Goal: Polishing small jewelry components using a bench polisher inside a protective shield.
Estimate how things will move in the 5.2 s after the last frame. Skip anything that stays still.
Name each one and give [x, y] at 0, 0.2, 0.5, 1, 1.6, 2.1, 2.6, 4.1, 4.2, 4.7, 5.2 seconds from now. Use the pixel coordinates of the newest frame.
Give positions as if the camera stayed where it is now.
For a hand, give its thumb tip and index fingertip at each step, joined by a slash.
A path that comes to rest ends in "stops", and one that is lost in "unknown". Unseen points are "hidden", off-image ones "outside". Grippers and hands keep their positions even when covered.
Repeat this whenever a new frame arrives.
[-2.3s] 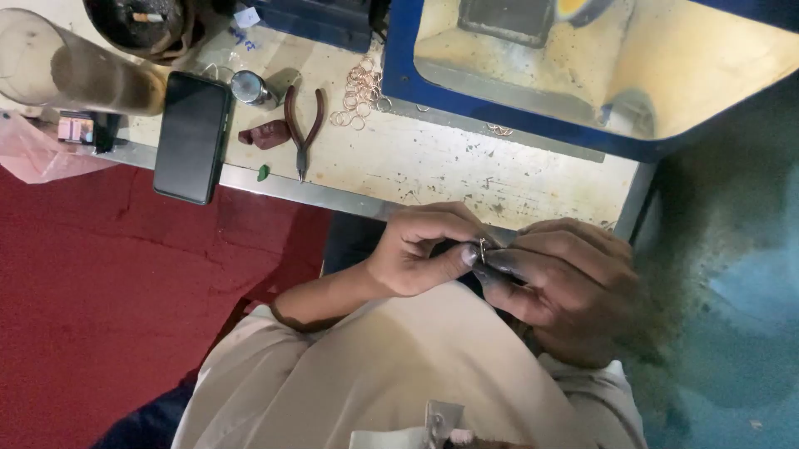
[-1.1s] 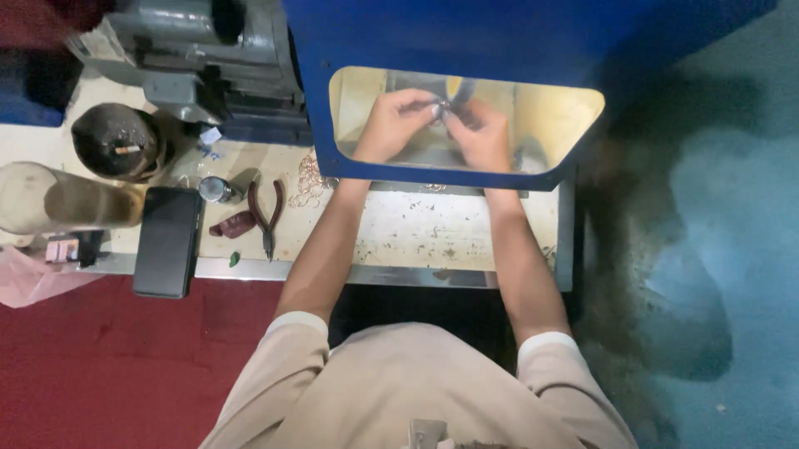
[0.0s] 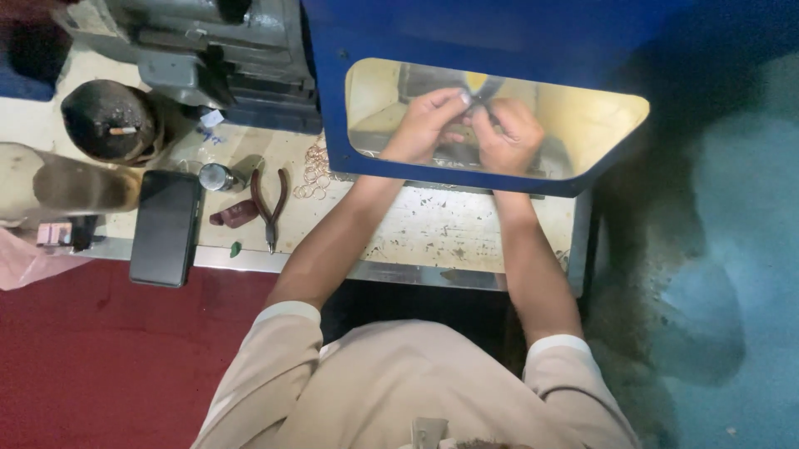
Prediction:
left hand: [470, 96]/[473, 91] [469, 96]/[476, 92] [458, 102]/[465, 96] [471, 101]/[472, 97] [458, 106]/[462, 102] [463, 97]/[469, 91] [458, 92]/[464, 89] [469, 105]/[469, 93] [472, 104]/[472, 94] [466, 96]/[469, 89] [469, 103]/[475, 98]
right hand: [477, 102]/[473, 113] [475, 100]/[473, 113] [469, 106]/[469, 104] [476, 103]/[472, 115] [468, 106]/[472, 102] [471, 98]/[471, 94] [466, 100]/[464, 98] [464, 115]/[473, 110] [468, 110]/[471, 110] [466, 101]/[468, 105] [471, 109]/[473, 115]

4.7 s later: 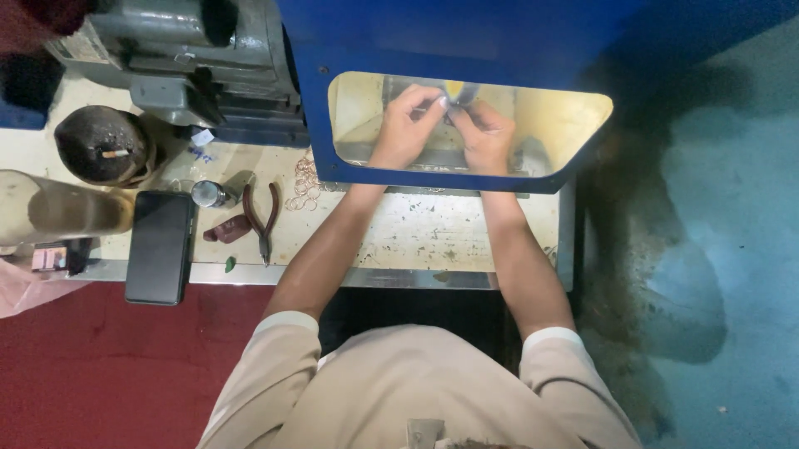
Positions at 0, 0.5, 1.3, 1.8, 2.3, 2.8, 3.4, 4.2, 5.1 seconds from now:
small metal ring: [448, 105] [451, 110] [327, 188] [316, 207] stops
small metal ring: hidden hidden hidden [437, 136] [443, 101] [448, 98] [439, 95] [448, 100] [446, 105]
left hand: [445, 101]/[448, 94] [449, 107]/[454, 103] [333, 186]/[328, 186] [420, 145]/[424, 126] [439, 97]/[445, 89] [451, 96]/[450, 86] [438, 87]/[445, 89] [444, 94]/[447, 93] [444, 96]/[446, 95]
right hand: [445, 105]/[447, 109] [451, 112]/[453, 118] [428, 188]/[428, 180] [436, 134]/[445, 139] [443, 104]/[449, 116] [452, 96]/[454, 105] [436, 101]/[443, 105] [454, 104]/[458, 102] [449, 107]/[453, 110]

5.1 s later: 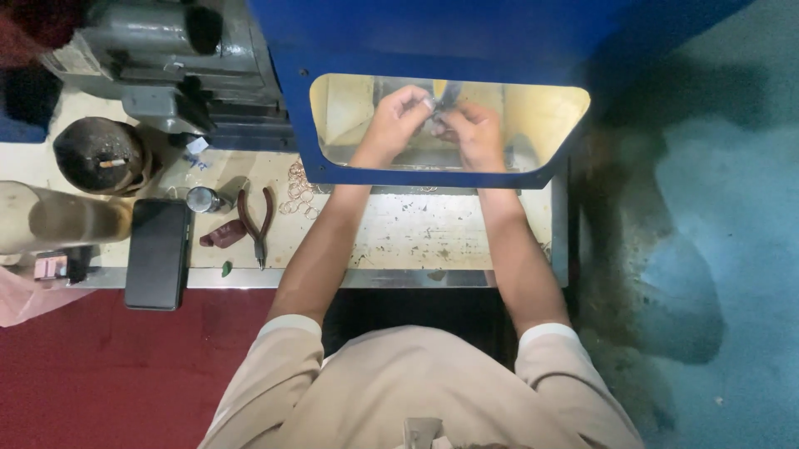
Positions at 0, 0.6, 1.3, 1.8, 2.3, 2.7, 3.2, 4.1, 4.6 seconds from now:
left hand: [432, 100]/[434, 99] [429, 103]/[432, 102] [424, 103]/[432, 103] [423, 104]/[429, 106] [435, 105]/[442, 101] [431, 94]/[436, 90] [426, 120]/[426, 105] [435, 105]/[435, 98] [440, 101]/[437, 91]

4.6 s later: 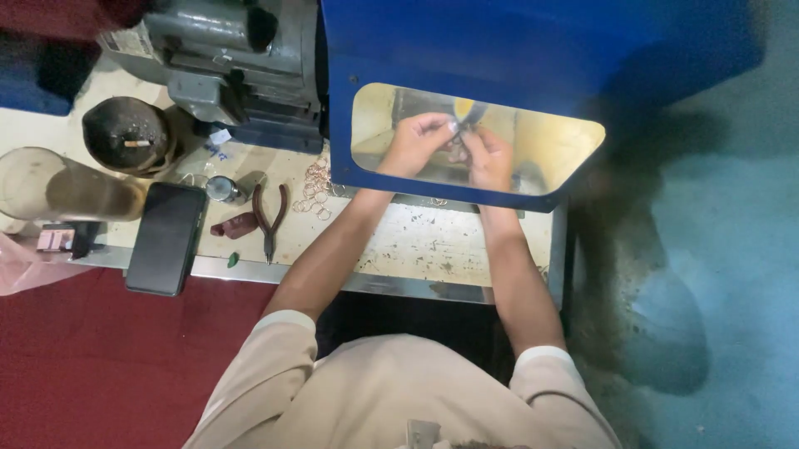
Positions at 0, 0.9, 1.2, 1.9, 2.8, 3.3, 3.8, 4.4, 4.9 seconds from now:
left hand: [459, 123]/[455, 113] [449, 123]/[454, 121] [454, 119]/[459, 119] [464, 137]/[464, 136] [461, 134]/[464, 126] [457, 124]/[458, 120] [445, 129]/[450, 129] [449, 132]/[447, 123] [446, 126]/[444, 116]

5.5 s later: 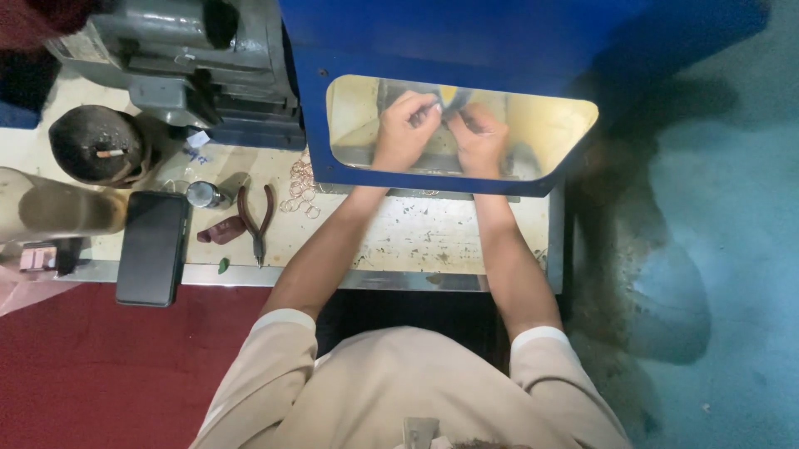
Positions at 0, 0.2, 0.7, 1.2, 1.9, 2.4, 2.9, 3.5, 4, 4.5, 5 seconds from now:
small metal ring: [443, 112] [444, 111] [443, 110] [436, 106] [443, 112] [440, 108] [434, 109] [448, 115] [453, 116] [453, 113] [429, 198]
left hand: [438, 110]/[438, 101] [441, 108]/[439, 98] [444, 107]/[445, 100] [429, 109]/[428, 93] [438, 112]/[443, 105] [434, 110]/[440, 103] [424, 112]/[428, 105] [449, 116]/[451, 122] [452, 117]/[460, 118] [452, 110]/[460, 117] [424, 108]/[428, 105]
right hand: [444, 108]/[446, 115] [445, 108]/[447, 118] [448, 109]/[449, 120] [437, 112]/[440, 114] [444, 113]/[443, 118] [442, 110]/[442, 110] [436, 115]/[437, 123] [454, 113]/[454, 118] [459, 113]/[457, 122] [459, 109]/[455, 114] [431, 202]/[432, 193]

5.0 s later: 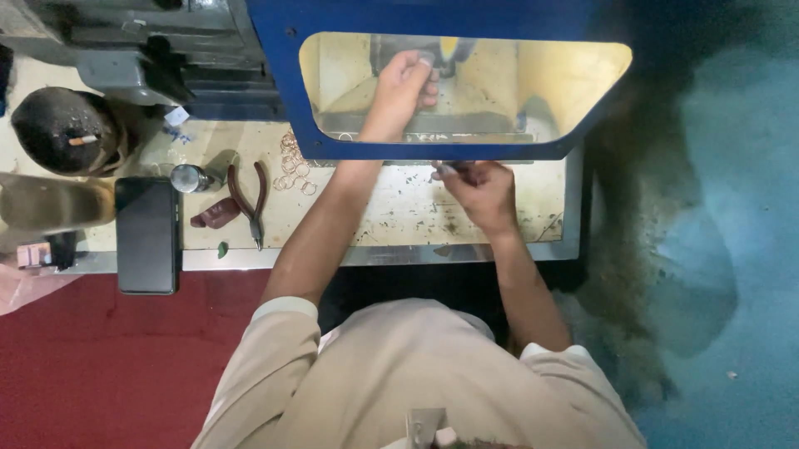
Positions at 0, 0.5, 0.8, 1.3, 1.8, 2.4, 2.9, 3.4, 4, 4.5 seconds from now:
small metal ring: [438, 167] [435, 239] [440, 247] [429, 199] [442, 65] [448, 61] [444, 61] [450, 61] stops
left hand: [429, 62]/[434, 59] [426, 63]/[433, 61] [426, 63]/[433, 61] [431, 61]/[437, 63] [434, 65]/[442, 58] [445, 57]/[452, 52] [434, 61]/[440, 58] [445, 57]/[454, 57] [439, 72]/[446, 58] [440, 66]/[441, 52]
right hand: [440, 172]/[441, 162] [436, 248]/[446, 237] [443, 251]/[451, 241] [428, 198]/[428, 195] [442, 69]/[446, 67] [453, 60]/[448, 69] [448, 66]/[449, 73] [452, 59]/[456, 88] [452, 71]/[452, 66] [454, 65]/[458, 68]

